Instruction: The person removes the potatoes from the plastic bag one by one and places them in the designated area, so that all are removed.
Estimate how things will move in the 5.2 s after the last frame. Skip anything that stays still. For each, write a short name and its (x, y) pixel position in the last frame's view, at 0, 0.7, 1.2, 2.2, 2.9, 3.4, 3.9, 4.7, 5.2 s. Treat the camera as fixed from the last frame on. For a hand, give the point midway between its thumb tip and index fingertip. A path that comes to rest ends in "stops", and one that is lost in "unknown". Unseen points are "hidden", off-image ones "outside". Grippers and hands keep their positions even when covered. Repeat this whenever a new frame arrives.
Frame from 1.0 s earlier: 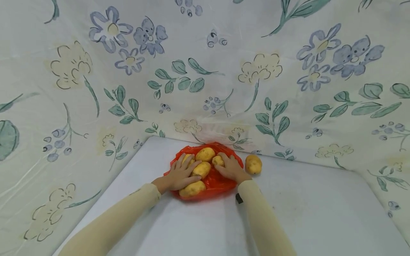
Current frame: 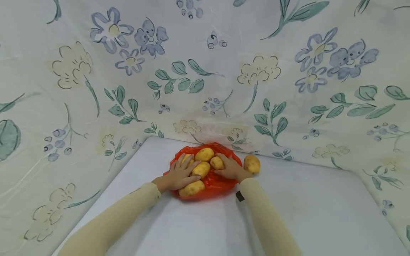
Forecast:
yellow potato: (217, 163) (223, 157) (227, 153) (244, 147) (265, 144) (271, 146) (274, 152) (274, 156) (274, 160)
right hand: (205, 162) (209, 156) (211, 153) (228, 147) (248, 143) (256, 144) (259, 149) (259, 154) (259, 158)

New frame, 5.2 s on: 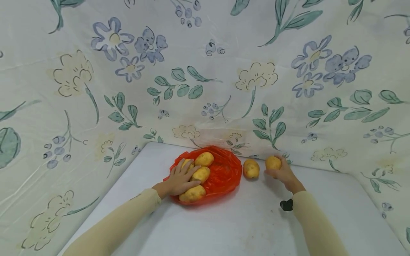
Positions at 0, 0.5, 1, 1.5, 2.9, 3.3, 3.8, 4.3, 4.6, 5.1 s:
yellow potato: (273, 164) (270, 166) (269, 167) (269, 168) (269, 170) stops
right hand: (259, 162) (255, 165) (255, 166) (254, 167) (255, 169) (254, 170) (255, 169) (255, 169) (255, 169) (264, 160)

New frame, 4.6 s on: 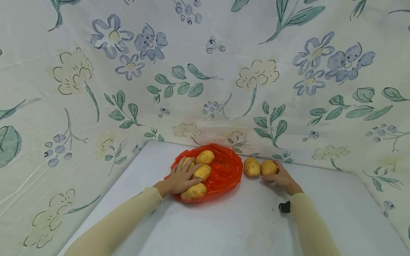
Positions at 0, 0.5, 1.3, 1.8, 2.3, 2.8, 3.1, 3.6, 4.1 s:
right hand: (256, 167) (265, 159) (257, 152) (244, 150) (232, 151) (224, 157) (221, 158) (220, 160) (218, 163)

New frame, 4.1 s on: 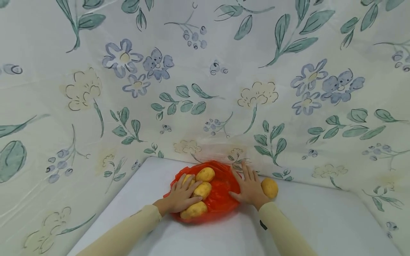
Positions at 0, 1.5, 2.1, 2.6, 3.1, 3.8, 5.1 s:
right hand: (220, 178) (212, 175) (210, 174) (204, 171) (191, 170) (188, 174) (190, 170)

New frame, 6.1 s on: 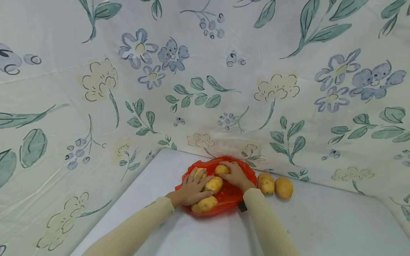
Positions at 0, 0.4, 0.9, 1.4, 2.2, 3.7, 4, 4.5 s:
yellow potato: (222, 171) (225, 170) (226, 172) (226, 172) (232, 167) (244, 171) (248, 174) (259, 172)
right hand: (208, 168) (210, 169) (213, 172) (213, 171) (218, 163) (227, 169) (232, 172) (242, 169)

